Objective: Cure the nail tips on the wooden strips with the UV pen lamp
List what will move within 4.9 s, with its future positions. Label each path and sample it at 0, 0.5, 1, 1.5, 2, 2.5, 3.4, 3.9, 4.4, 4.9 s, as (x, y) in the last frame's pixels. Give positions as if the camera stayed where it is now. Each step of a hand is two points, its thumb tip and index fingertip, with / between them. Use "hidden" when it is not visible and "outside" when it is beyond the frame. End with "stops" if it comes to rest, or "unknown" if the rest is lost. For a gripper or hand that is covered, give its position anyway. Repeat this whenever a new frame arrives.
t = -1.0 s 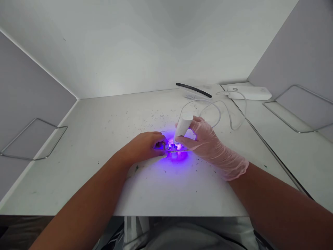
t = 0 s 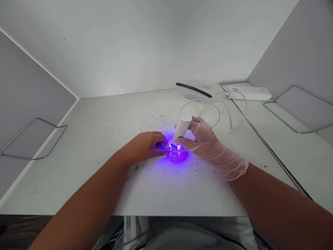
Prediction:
left hand: (167, 152)/(164, 149) (166, 152)/(164, 149) (167, 152)/(165, 149) (167, 152)/(165, 149) (166, 153)/(165, 148) (165, 152)/(166, 148) (164, 152)/(166, 148) (154, 144)/(162, 145) (146, 144)/(149, 146) (150, 142)/(152, 143)

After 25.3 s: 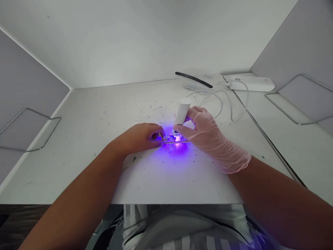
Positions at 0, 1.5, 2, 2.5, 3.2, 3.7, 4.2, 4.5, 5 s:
left hand: (161, 143)/(162, 140) (163, 143)/(164, 141) (166, 143)/(166, 142) (168, 144)/(168, 142) (172, 147)/(166, 142) (163, 140)/(162, 142) (154, 132)/(153, 135) stops

